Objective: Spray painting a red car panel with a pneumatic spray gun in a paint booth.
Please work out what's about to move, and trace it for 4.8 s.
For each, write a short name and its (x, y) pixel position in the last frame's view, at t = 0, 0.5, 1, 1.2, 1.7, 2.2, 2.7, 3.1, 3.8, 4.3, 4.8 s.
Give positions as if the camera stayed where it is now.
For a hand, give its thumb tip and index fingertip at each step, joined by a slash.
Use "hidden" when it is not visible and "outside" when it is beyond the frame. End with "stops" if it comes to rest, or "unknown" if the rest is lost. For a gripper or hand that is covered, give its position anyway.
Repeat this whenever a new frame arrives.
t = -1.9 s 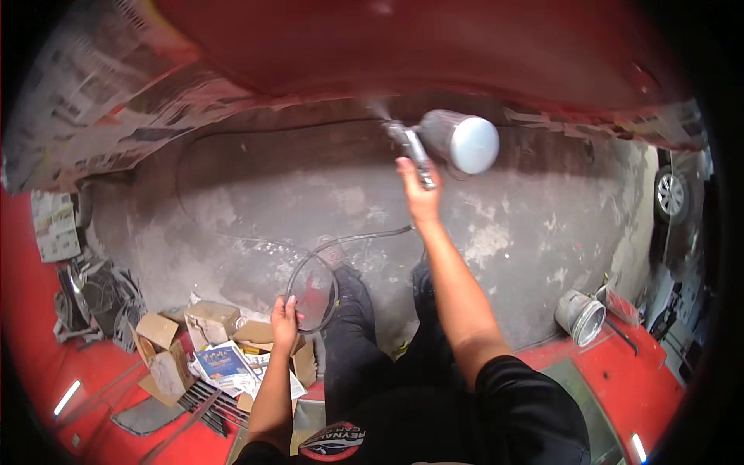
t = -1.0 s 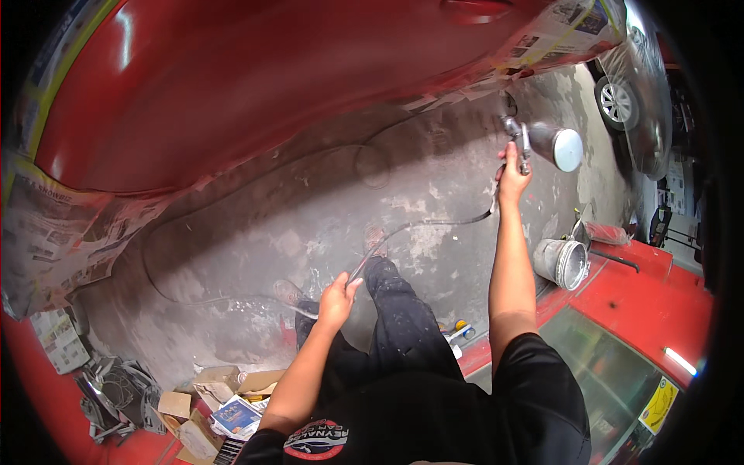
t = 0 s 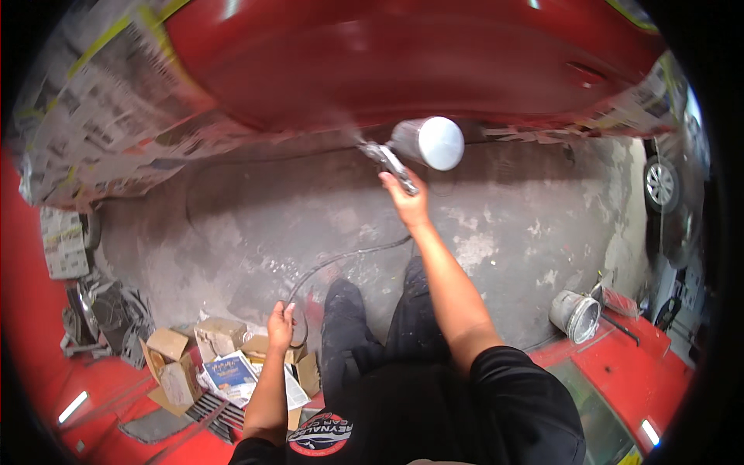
silver spray gun with paint cup: (402, 146) (607, 188) (393, 145) (309, 152) (570, 165) (553, 157) (327, 130) (585, 167) (441, 139) (423, 115) (636, 178)
black air hose: (335, 258) (478, 220) (327, 251) (294, 260) (445, 238) (408, 218) (290, 252) (449, 229) (339, 233) (339, 232) (502, 194)
left hand: (292, 306)/(292, 312) (420, 256)/(406, 260) (290, 294)/(288, 302) (266, 312)/(268, 319) (385, 271)/(373, 274) (349, 249)/(340, 255) (257, 306)/(259, 314) (382, 257)/(369, 263) (292, 272)/(287, 282) (289, 282)/(288, 289) (436, 228)/(419, 232)
right hand: (385, 176)/(387, 174) (588, 184)/(581, 187) (372, 177)/(376, 174) (299, 185)/(308, 174) (549, 176)/(543, 179) (526, 166)/(521, 168) (315, 170)/(321, 162) (562, 176)/(556, 178) (414, 172)/(416, 168) (400, 154)/(405, 141) (618, 166)/(610, 168)

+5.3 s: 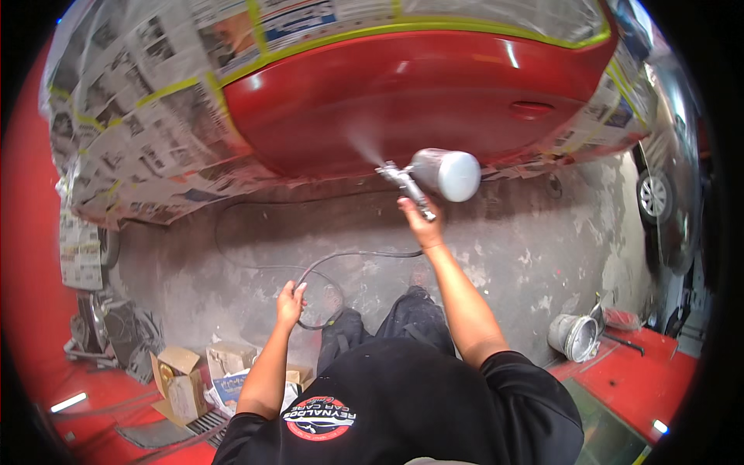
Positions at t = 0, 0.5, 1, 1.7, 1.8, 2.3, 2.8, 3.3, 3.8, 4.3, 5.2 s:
silver spray gun with paint cup: (420, 173) (422, 146) (613, 177) (301, 165) (296, 147) (609, 138) (588, 118) (260, 106) (588, 94) (632, 104) (430, 15)
black air hose: (346, 252) (348, 252) (486, 205) (294, 263) (298, 257) (486, 225) (448, 222) (297, 244) (477, 221) (500, 202) (391, 205)
left hand: (305, 285)/(301, 291) (300, 292)/(298, 300) (424, 236)/(411, 241) (263, 308)/(265, 313) (261, 308)/(263, 313) (415, 253)/(403, 256) (382, 249)/(373, 254) (260, 295)/(264, 300) (400, 248)/(392, 250) (425, 227)/(416, 230) (328, 259)/(327, 265)
right hand: (402, 201)/(405, 197) (404, 176)/(403, 175) (594, 168)/(586, 173) (295, 199)/(306, 186) (288, 186)/(307, 179) (592, 143)/(584, 151) (566, 129)/(560, 139) (254, 152)/(276, 149) (573, 114)/(568, 128) (613, 108)/(607, 122) (413, 43)/(429, 64)

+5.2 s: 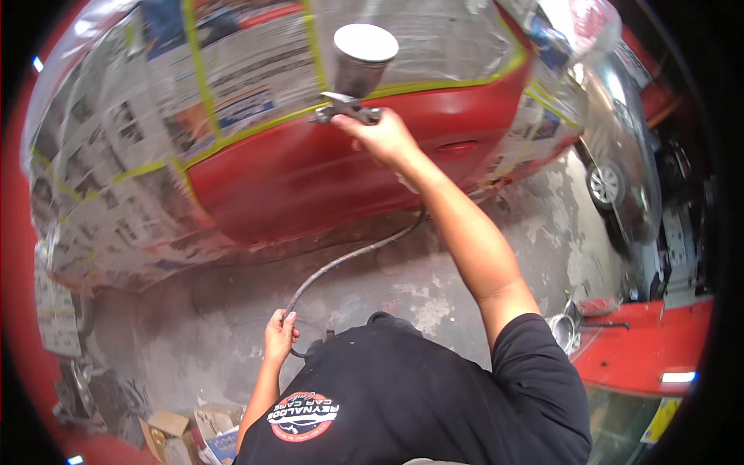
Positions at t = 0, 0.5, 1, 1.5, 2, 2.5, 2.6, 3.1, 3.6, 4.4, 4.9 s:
silver spray gun with paint cup: (352, 92) (581, 111) (446, 68) (481, 90) (588, 122) (592, 108) (599, 119) (571, 177) (550, 264) (581, 293) (608, 285)
black air hose: (343, 258) (491, 226) (405, 247) (408, 247) (493, 218) (498, 211) (501, 209) (452, 241) (418, 293) (433, 302) (513, 292)
left hand: (294, 314)/(295, 319) (426, 267)/(418, 270) (324, 294)/(326, 299) (330, 293)/(330, 298) (429, 246)/(424, 253) (436, 244)/(433, 250) (438, 243)/(435, 249) (395, 256)/(389, 263) (373, 300)/(367, 305) (428, 300)/(410, 303) (493, 285)/(475, 287)
right hand: (339, 122)/(355, 136) (562, 110)/(563, 127) (430, 95)/(432, 102) (477, 116)/(466, 121) (573, 128)/(567, 132) (579, 113)/(572, 118) (584, 118)/(578, 123) (563, 188)/(553, 184) (539, 275)/(530, 269) (576, 304)/(568, 298) (602, 293)/(595, 290)

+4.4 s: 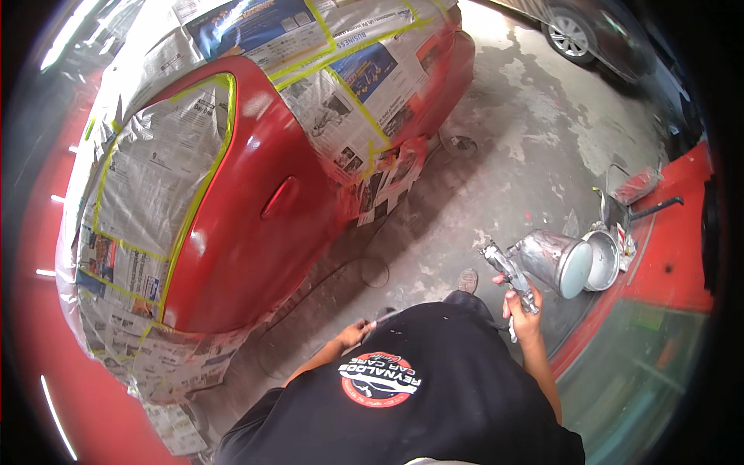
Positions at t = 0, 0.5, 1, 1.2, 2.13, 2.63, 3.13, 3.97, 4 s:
silver spray gun with paint cup: (523, 263) (592, 206) (608, 144) (608, 130) (562, 119) (505, 162) (454, 160) (474, 148) (474, 145)
black air hose: (389, 314) (474, 265) (488, 216) (506, 196) (518, 214) (449, 255) (388, 264) (460, 221) (463, 220)
left hand: (374, 320)/(370, 323) (430, 278)/(418, 285) (468, 220)/(456, 234) (481, 203)/(468, 217) (503, 239)/(498, 257) (431, 279)/(430, 295) (386, 296)/(393, 306) (445, 242)/(445, 252) (453, 240)/(452, 250)
right hand: (509, 292)/(504, 278) (583, 228)/(572, 224) (605, 157)/(595, 157) (604, 143)/(596, 143) (566, 136)/(559, 136) (498, 176)/(495, 179) (450, 168)/(440, 171) (476, 156)/(474, 160) (475, 154)/(473, 158)

